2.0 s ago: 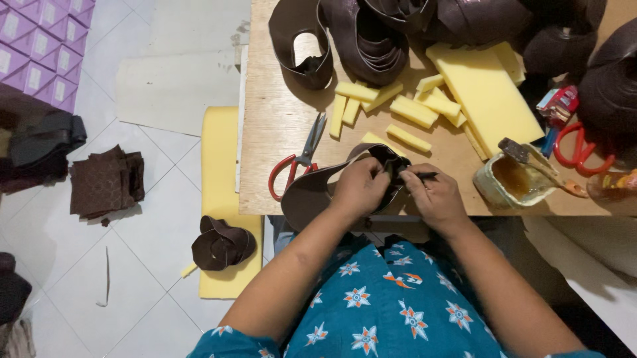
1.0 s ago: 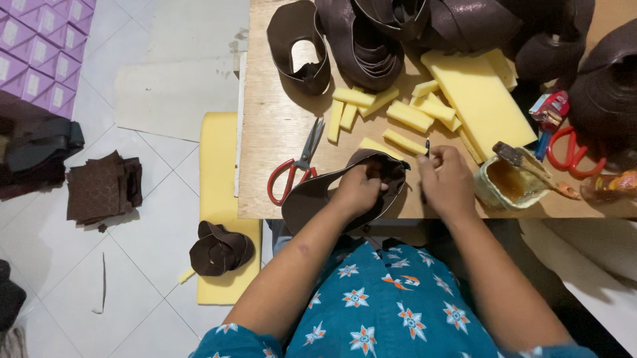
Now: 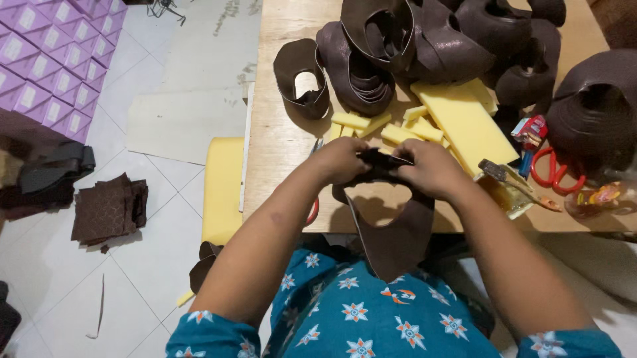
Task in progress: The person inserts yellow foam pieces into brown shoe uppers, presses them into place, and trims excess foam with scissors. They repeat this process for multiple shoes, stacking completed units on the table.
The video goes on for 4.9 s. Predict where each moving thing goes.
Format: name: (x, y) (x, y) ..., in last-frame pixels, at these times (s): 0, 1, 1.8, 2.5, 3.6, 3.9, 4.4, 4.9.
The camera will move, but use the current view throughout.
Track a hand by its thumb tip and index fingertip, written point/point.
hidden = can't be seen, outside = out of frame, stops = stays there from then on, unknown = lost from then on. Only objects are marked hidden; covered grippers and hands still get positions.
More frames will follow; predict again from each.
brown leather shoe upper: (388, 211) (368, 227) (376, 228) (370, 230) (365, 213) (356, 218) (358, 226) (363, 114)
left hand: (365, 168)/(369, 156) (360, 196)/(357, 184) (361, 190)/(356, 185) (360, 195)/(358, 186) (347, 170)/(348, 159) (351, 172)/(349, 166) (361, 164)/(363, 173) (382, 182)/(378, 169)
right hand: (394, 173)/(395, 157) (380, 203)/(379, 189) (386, 196)/(386, 184) (375, 196)/(375, 181) (375, 177)/(376, 166) (370, 185)/(373, 178) (382, 188)/(377, 183) (389, 158)/(393, 154)

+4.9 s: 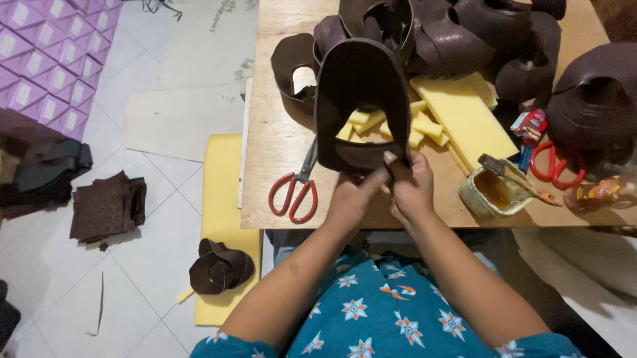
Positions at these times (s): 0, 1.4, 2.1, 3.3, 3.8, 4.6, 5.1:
brown leather shoe upper: (362, 109) (348, 114) (387, 137) (408, 157) (439, 159) (367, 147) (360, 151)
left hand: (381, 178)/(378, 165) (342, 155)/(345, 152) (361, 163)/(355, 162) (367, 177)/(367, 173) (372, 174)/(373, 171) (346, 141)/(355, 124) (352, 149)/(362, 142)
right hand: (389, 153)/(392, 150) (385, 154)/(384, 152) (379, 165)/(374, 156) (382, 174)/(377, 174) (391, 164)/(387, 164) (382, 170)/(379, 155) (386, 173)/(379, 159)

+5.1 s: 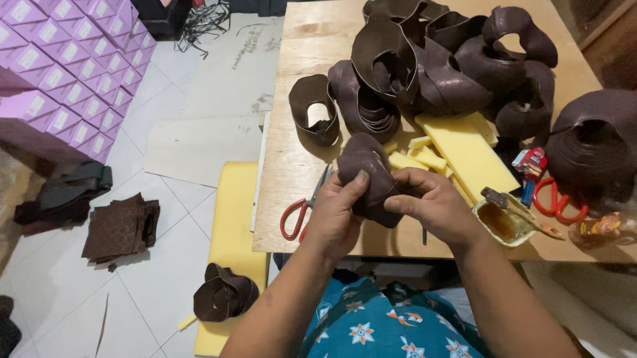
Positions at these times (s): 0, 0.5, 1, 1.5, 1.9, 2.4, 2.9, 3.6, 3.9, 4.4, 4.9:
brown leather shoe upper: (368, 179) (373, 178) (375, 196) (384, 208) (396, 176) (407, 179) (405, 202) (398, 200) (398, 190) (408, 193) (398, 175)
left hand: (361, 177)/(370, 171) (372, 193)/(380, 186) (356, 182)/(366, 166) (359, 179)/(355, 168) (382, 214)/(370, 192) (394, 234)/(391, 220) (386, 210)/(390, 197) (385, 212)/(389, 201) (391, 228)/(393, 214) (387, 216)/(395, 196) (374, 177)/(386, 171)
right hand: (393, 201)/(386, 187) (392, 199)/(387, 188) (394, 215)/(392, 200) (398, 226)/(392, 211) (419, 184)/(425, 165) (421, 178)/(402, 184) (412, 195)/(402, 179) (403, 203)/(393, 187) (408, 195)/(398, 185) (431, 182)/(412, 169) (433, 185)/(415, 168)

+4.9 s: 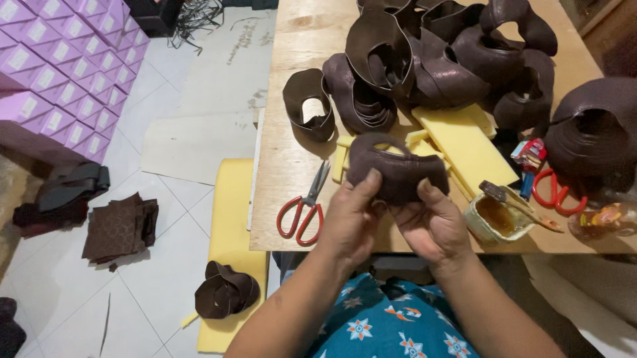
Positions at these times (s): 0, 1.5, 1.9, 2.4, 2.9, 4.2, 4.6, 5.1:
brown leather shoe upper: (394, 171) (302, 207) (373, 236) (351, 256) (371, 284) (378, 273) (391, 268) (380, 268)
left hand: (369, 174)/(383, 168) (361, 197)/(367, 183) (365, 206)/(369, 194) (343, 209)/(351, 189) (357, 219)/(358, 213) (364, 223)/(364, 214) (365, 222)/(362, 215) (351, 214)/(355, 205)
right hand: (430, 180)/(412, 163) (412, 194)/(407, 179) (385, 215)/(384, 205) (377, 210)/(374, 203) (382, 220)/(373, 203) (376, 219)/(371, 212) (382, 230)/(386, 216) (368, 229)/(371, 216)

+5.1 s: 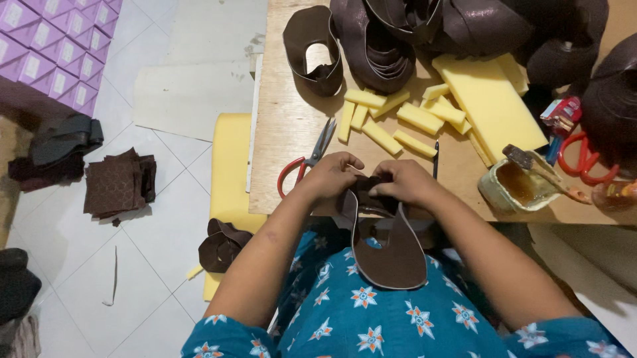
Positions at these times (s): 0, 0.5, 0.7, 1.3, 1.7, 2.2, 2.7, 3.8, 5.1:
brown leather shoe upper: (383, 233) (369, 238) (375, 229) (322, 226) (325, 237) (292, 133) (248, 128) (290, 123) (320, 74)
red-handled scissors with long steel blades: (311, 162) (311, 162) (311, 162) (311, 162) (311, 162) (311, 162) (320, 164) (337, 169) (354, 182)
left hand: (356, 178)/(361, 168) (361, 179)/(362, 180) (347, 159)/(356, 165) (349, 161)/(358, 157) (347, 173)/(350, 175) (344, 191)/(345, 179) (301, 165)/(301, 162) (280, 142)/(264, 122) (295, 114)/(288, 102)
right hand: (373, 193)/(377, 180) (370, 185)/(373, 177) (377, 174)/(380, 168) (376, 165)/(368, 163) (375, 163)/(366, 167) (373, 150)/(370, 150) (328, 168)/(323, 162) (332, 195)/(335, 185) (357, 192)/(350, 191)

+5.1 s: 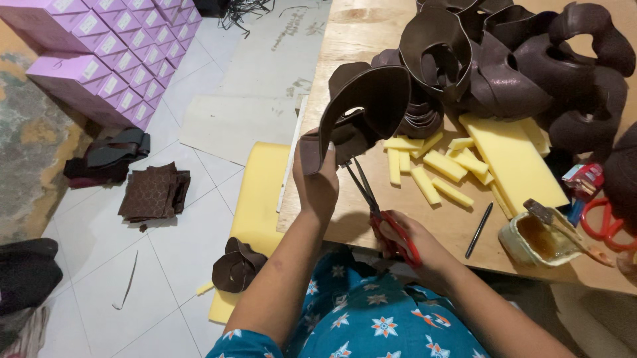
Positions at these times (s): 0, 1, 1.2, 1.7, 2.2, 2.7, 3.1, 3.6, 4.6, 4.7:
brown leather shoe upper: (358, 114) (357, 142) (358, 134) (355, 148) (358, 148) (320, 118) (363, 134) (398, 163) (380, 152) (366, 150)
red-handled scissors with long steel blades: (377, 214) (376, 213) (376, 213) (376, 214) (376, 214) (386, 214) (393, 214) stops
left hand: (331, 145)/(327, 135) (333, 159)/(325, 137) (334, 157)/(327, 138) (334, 158)/(326, 140) (336, 165)/(327, 142) (322, 162)/(306, 152) (355, 189)/(350, 181) (365, 208)/(364, 198) (366, 199)/(356, 184) (365, 198)/(354, 182)
right hand: (379, 225)/(371, 223) (377, 229)/(373, 231) (378, 227)/(373, 229) (383, 228)/(373, 231) (384, 232)/(378, 229) (391, 232)/(401, 220) (398, 225)/(402, 216) (383, 229)/(380, 216) (390, 220)/(392, 214) (398, 202)/(396, 209)

